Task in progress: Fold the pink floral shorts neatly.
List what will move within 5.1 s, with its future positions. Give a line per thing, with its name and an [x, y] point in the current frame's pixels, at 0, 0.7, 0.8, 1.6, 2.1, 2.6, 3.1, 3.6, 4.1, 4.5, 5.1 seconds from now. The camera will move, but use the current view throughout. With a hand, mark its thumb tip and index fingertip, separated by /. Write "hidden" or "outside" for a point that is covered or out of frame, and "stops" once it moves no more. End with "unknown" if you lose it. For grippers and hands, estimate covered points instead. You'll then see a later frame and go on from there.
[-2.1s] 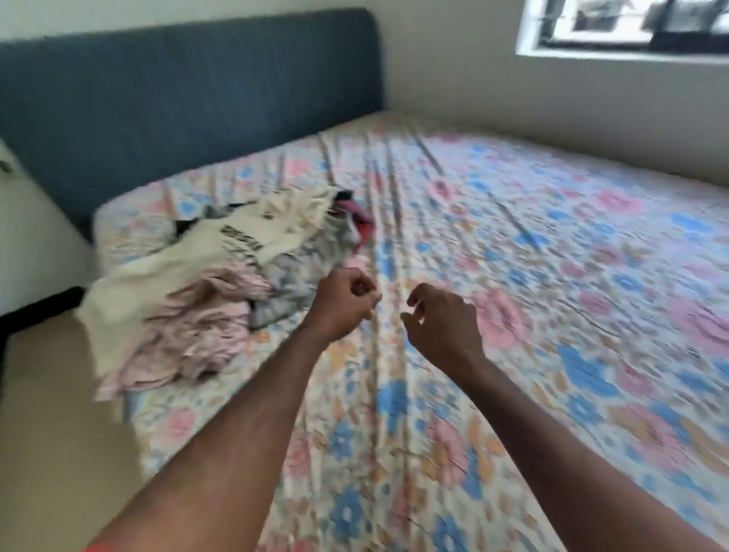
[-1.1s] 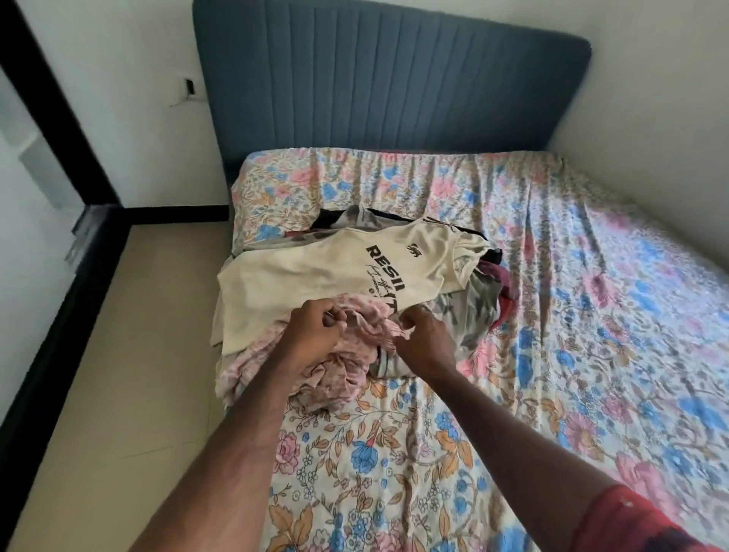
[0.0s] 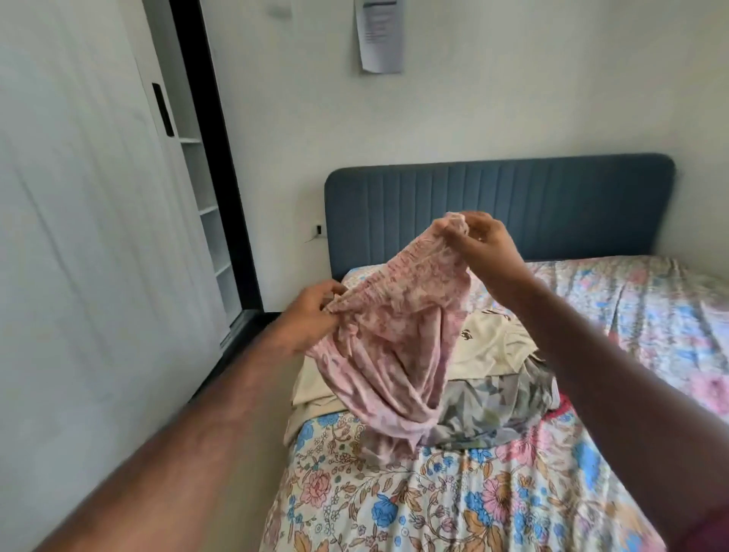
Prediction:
pink floral shorts: [396, 339] [379, 367] [378, 372] [393, 376] [413, 213] [431, 405] [434, 449] [432, 458] [434, 469] [402, 460] [392, 448]
left hand: [357, 318]/[355, 304] [283, 286]/[287, 275] [281, 291]/[285, 282] [290, 280]/[287, 281] [307, 180]/[305, 180] [355, 465]/[345, 479] [331, 548]/[349, 531] outside/[352, 543] outside outside/[365, 533] [336, 535]/outside
right hand: [439, 221]/[443, 242] [471, 294]/[465, 278] [475, 300]/[466, 281] [490, 292]/[486, 277] [539, 169]/[520, 152] [525, 500]/[540, 514] outside outside outside [429, 511]/[436, 512] outside

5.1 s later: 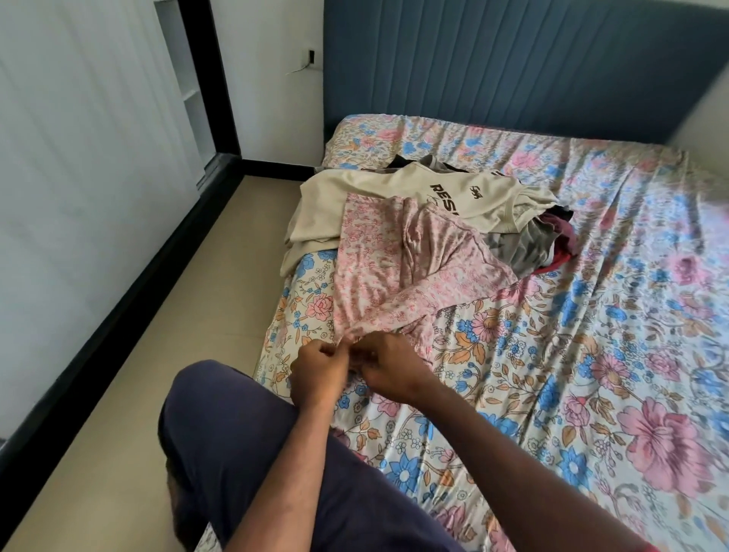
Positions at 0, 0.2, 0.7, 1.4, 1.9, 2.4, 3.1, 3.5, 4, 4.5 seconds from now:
pink floral shorts: [404, 273] [405, 285] [403, 314] [398, 316] [382, 325] [383, 314] stops
left hand: [345, 337]/[341, 357] [347, 344]/[340, 363] [351, 376]/[335, 384] [348, 379]/[349, 378] [333, 390]/[332, 386] [347, 374]/[327, 379] [341, 398]/[333, 382] [344, 399]/[332, 380] [362, 403]/[363, 376] [341, 402]/[366, 360]
right hand: [368, 358]/[359, 356] [413, 358]/[420, 344] [437, 399]/[439, 388] [485, 260]/[486, 264] [345, 206]/[352, 210] [421, 339]/[417, 338] [409, 422]/[424, 397] [425, 419]/[432, 397] [436, 421]/[431, 396] [428, 401]/[404, 366]

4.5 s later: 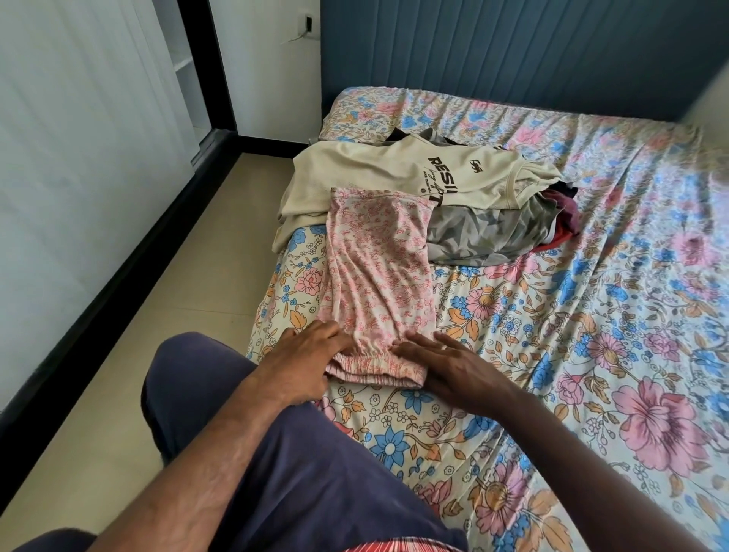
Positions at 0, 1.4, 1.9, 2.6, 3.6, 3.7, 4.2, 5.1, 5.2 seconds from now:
pink floral shorts: [378, 287] [380, 295] [381, 304] [385, 303] [365, 279] [361, 277] [366, 248] [534, 471] hidden
left hand: [328, 377]/[354, 335] [337, 363]/[326, 317] [311, 354]/[310, 306] [319, 340]/[336, 325] [341, 277]/[303, 286] [341, 284]/[306, 293] [355, 293]/[338, 293] [375, 425]/[431, 359] outside/[561, 497]
right hand: [417, 377]/[394, 341] [404, 373]/[430, 307] [453, 362]/[456, 322] [438, 351]/[423, 331] [430, 292]/[439, 303] [430, 289]/[437, 302] [436, 292]/[431, 324] outside outside

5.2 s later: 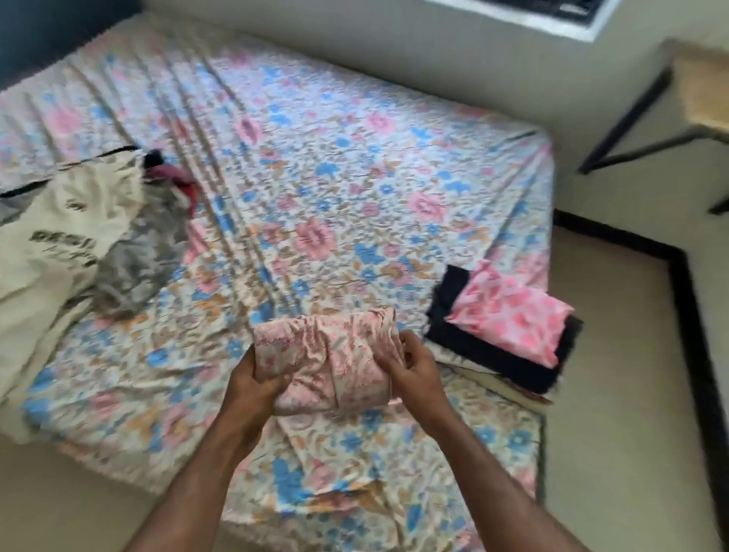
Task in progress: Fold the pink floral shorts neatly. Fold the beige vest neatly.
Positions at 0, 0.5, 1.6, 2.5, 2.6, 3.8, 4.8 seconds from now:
pink floral shorts: [327, 362] [580, 269] [483, 295] hidden hidden hidden hidden
beige printed vest: [48, 248] [48, 248] [48, 248] [36, 279] [52, 275] [119, 312] [111, 339]
left hand: [294, 376]/[284, 339] [505, 283]/[511, 251] [254, 277]/[253, 284] outside outside [172, 325]/[162, 326] [195, 338]/[189, 340]
right hand: [376, 351]/[380, 341] [597, 294]/[608, 290] [314, 291]/[319, 286] [39, 270]/[34, 272] [64, 244]/[62, 244] [176, 290]/[170, 283] [201, 326]/[202, 318]

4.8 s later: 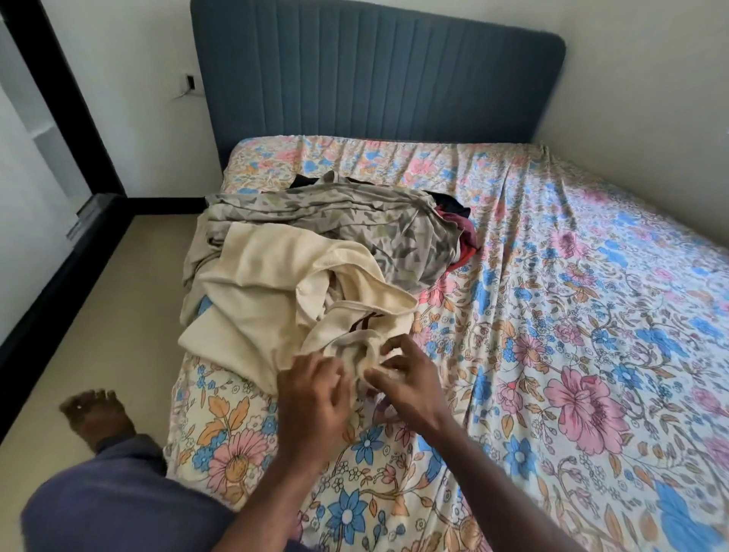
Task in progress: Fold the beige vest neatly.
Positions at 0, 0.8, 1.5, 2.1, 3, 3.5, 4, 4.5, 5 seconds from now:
beige printed vest: [296, 305] [310, 302] [311, 265] [319, 248] outside [343, 11] [305, 110] [442, 254] [425, 179]
left hand: [349, 372]/[343, 368] [320, 345]/[329, 320] [370, 294]/[334, 266] [203, 201]/[207, 200] unknown
right hand: [369, 365]/[378, 358] [375, 251]/[369, 270] [392, 145]/[382, 148] [452, 159]/[439, 136] unknown

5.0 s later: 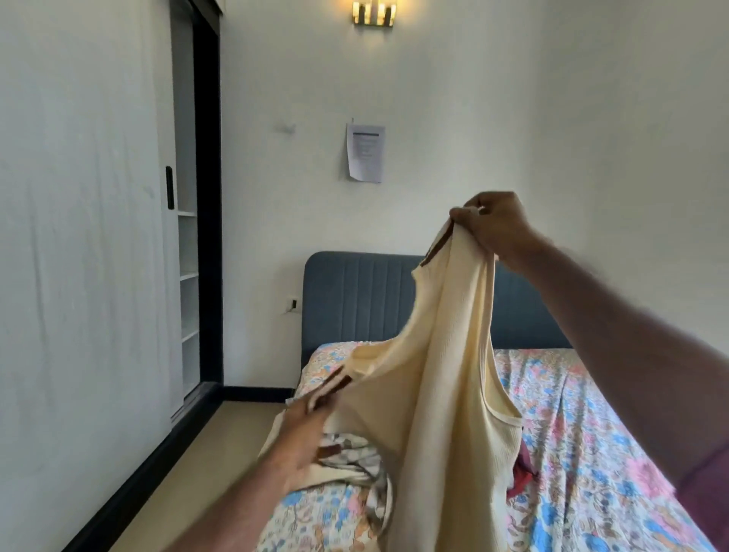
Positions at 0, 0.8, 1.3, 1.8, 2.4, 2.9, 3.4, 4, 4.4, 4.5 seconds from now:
beige printed vest: [444, 421] [403, 374] [357, 353] [398, 343] [456, 305] [399, 480] [386, 493] [394, 521] outside outside
left hand: [338, 394]/[342, 390] [245, 205]/[242, 208] [224, 170]/[227, 181] [190, 111]/[195, 127] [247, 23]/[252, 51] [303, 378]/[303, 388] [316, 395]/[316, 402] [322, 442]/[309, 432] [280, 551]/outside outside
right hand: [452, 209]/[460, 218] [556, 229]/[538, 219] [519, 219]/[515, 220] [590, 131]/[578, 137] [661, 34]/[648, 38] [488, 387]/[484, 389] [457, 402]/[455, 402] [468, 447]/[473, 430] outside/[532, 546] outside

